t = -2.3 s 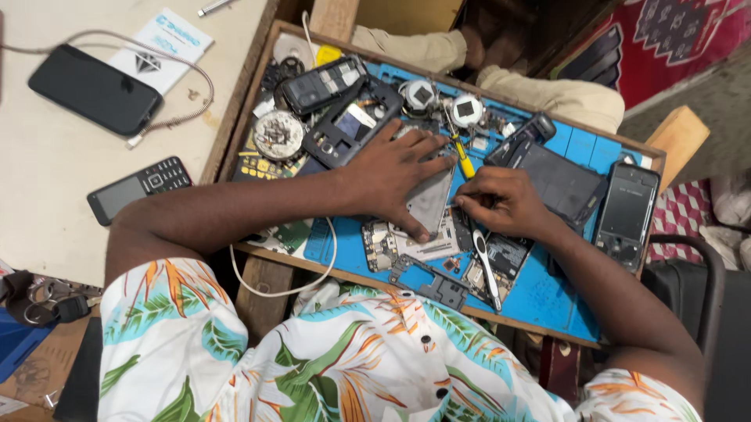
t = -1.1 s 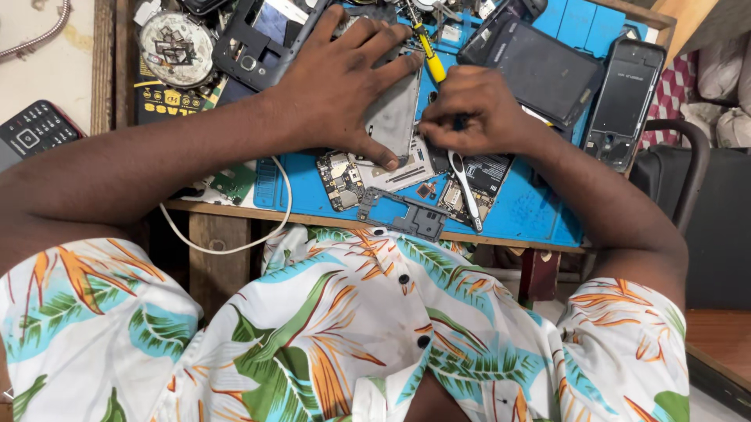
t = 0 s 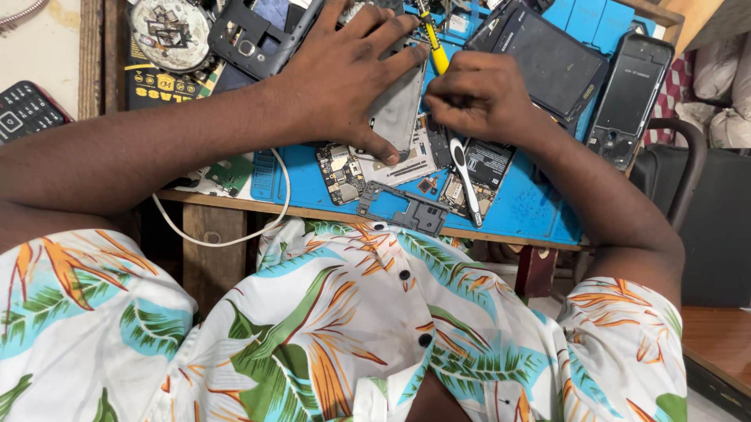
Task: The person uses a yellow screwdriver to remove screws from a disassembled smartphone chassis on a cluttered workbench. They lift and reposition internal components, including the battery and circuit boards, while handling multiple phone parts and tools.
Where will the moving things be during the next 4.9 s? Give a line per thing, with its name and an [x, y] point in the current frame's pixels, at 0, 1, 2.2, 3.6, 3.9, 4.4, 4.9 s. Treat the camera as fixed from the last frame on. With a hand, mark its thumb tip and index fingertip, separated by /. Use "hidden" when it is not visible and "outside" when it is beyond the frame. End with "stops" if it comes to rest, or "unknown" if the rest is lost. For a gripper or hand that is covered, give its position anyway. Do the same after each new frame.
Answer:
right hand: [431, 96]/[435, 88] [434, 95]/[436, 86] [424, 103]/[425, 92] [430, 110]/[431, 99] [428, 108]/[429, 98] [429, 111]/[428, 100] [429, 125]/[429, 113]

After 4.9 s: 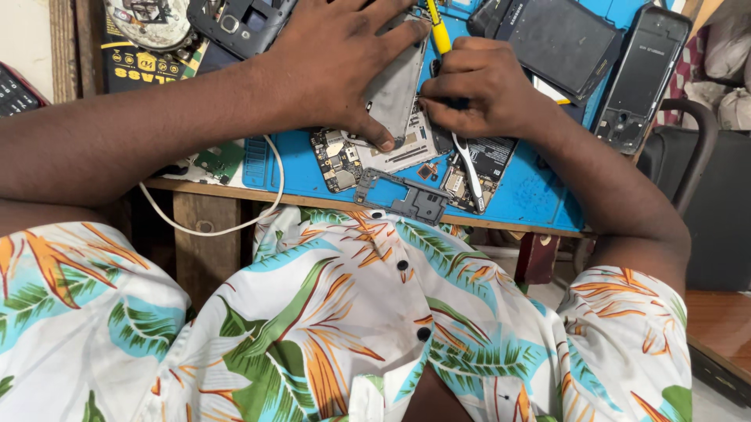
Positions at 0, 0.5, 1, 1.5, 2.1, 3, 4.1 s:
silver metal phone chassis: [388, 70] [389, 69] [386, 69] [386, 71] [385, 72] [389, 97] [383, 99]
left hand: [378, 148]/[419, 23] [379, 147]/[419, 18] [376, 145]/[419, 18] [375, 146]/[419, 15] [377, 149]/[418, 19] [396, 136]/[414, 52] [394, 138]/[409, 51]
right hand: [429, 102]/[429, 88] [433, 114]/[432, 103] [423, 124]/[422, 113] [422, 133]/[423, 123] [424, 107]/[423, 97] [441, 68]/[446, 64] [434, 90]/[442, 83]

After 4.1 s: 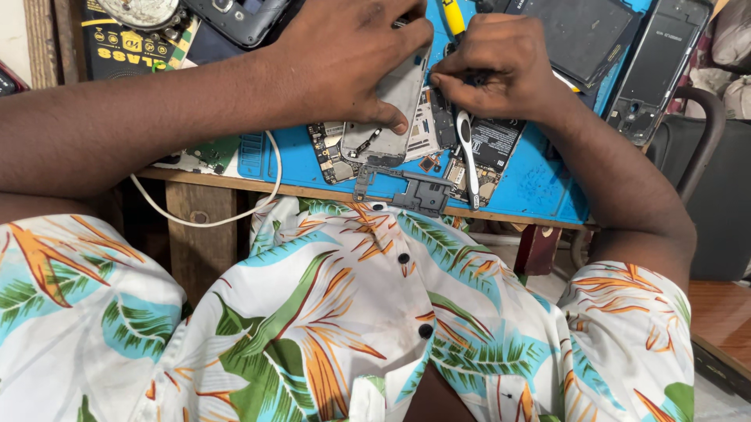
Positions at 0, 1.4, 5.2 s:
right hand: [440, 82]/[449, 74] [440, 88]/[448, 79] [443, 64]/[444, 59]

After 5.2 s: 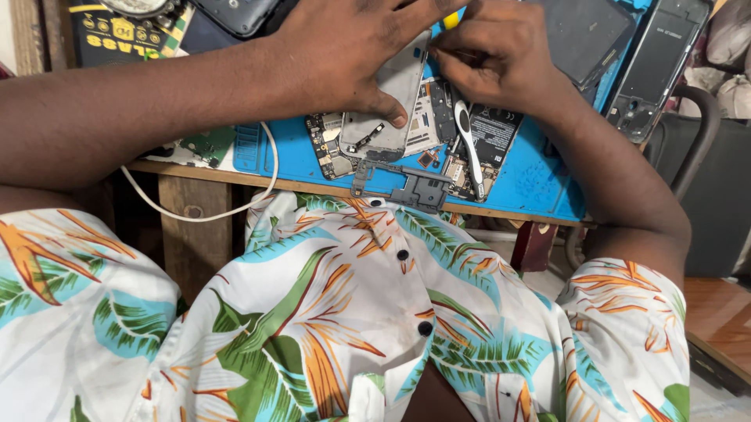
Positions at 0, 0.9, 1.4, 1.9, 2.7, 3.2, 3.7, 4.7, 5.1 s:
silver metal phone chassis: hidden hidden [387, 88] [374, 96] [362, 112] [363, 98] [371, 110] [371, 117] [368, 116]
right hand: [445, 55]/[445, 50] [441, 52]/[442, 50] [462, 38]/[460, 21] [467, 36]/[465, 20] [459, 51]/[460, 34] [443, 73]/[441, 60] [434, 85]/[432, 68] [439, 83]/[424, 66] [444, 79]/[428, 59]

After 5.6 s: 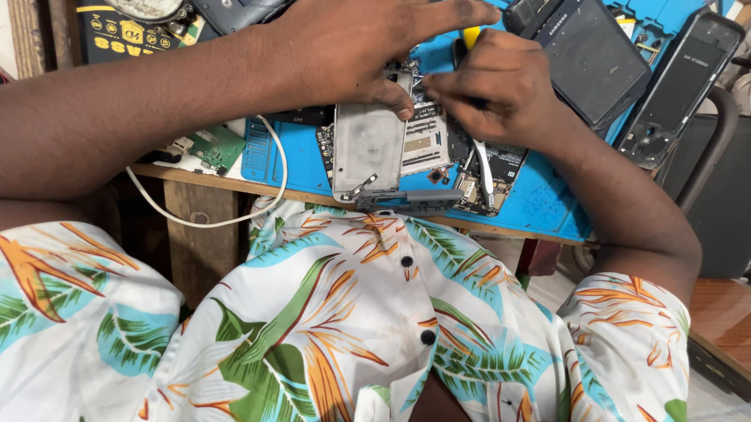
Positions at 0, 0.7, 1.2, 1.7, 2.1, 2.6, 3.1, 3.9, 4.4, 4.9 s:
silver metal phone chassis: [371, 129] [373, 128] [372, 130] [374, 127] [371, 127] [369, 128] [367, 126] [375, 129] [378, 141] [419, 31]
left hand: [404, 116]/[489, 6] [406, 112]/outside [405, 111]/[493, 0] [404, 109]/outside [403, 112]/outside [403, 112]/[489, 2] [404, 112]/outside [412, 118]/[464, 20] [421, 110]/[417, 75] outside
right hand: [440, 95]/[433, 85] [444, 87]/[435, 72] [434, 83]/[437, 74] [435, 86]/[432, 74] [431, 84]/[431, 71] [433, 97]/[430, 83] [431, 80]/[432, 68] [454, 79]/[460, 65] [464, 86]/[466, 71] [502, 46]/[507, 40]

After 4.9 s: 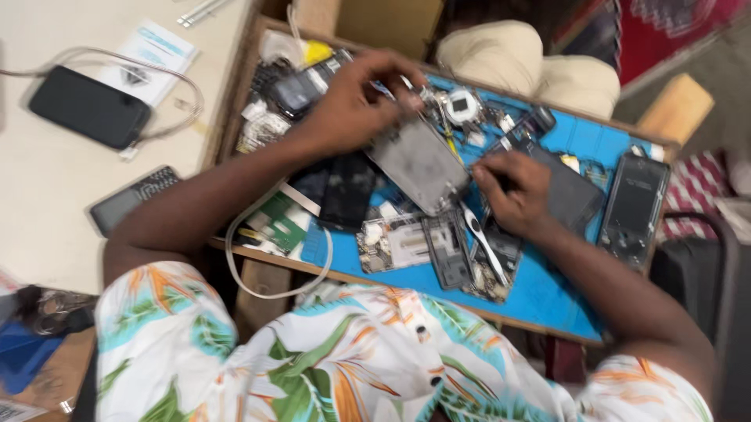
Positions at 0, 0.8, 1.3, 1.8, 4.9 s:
silver metal phone chassis: [418, 162] [470, 127] [436, 151] [412, 155] [415, 153]
left hand: [416, 107]/[418, 88] [402, 99]/[424, 95] [433, 171]/[440, 108] [422, 154]/[438, 104] [425, 162]/[421, 121]
right hand: [478, 170]/[481, 166] [530, 136]/[523, 131] [500, 150]/[491, 142] [471, 160]/[464, 155] [442, 192]/[446, 189]

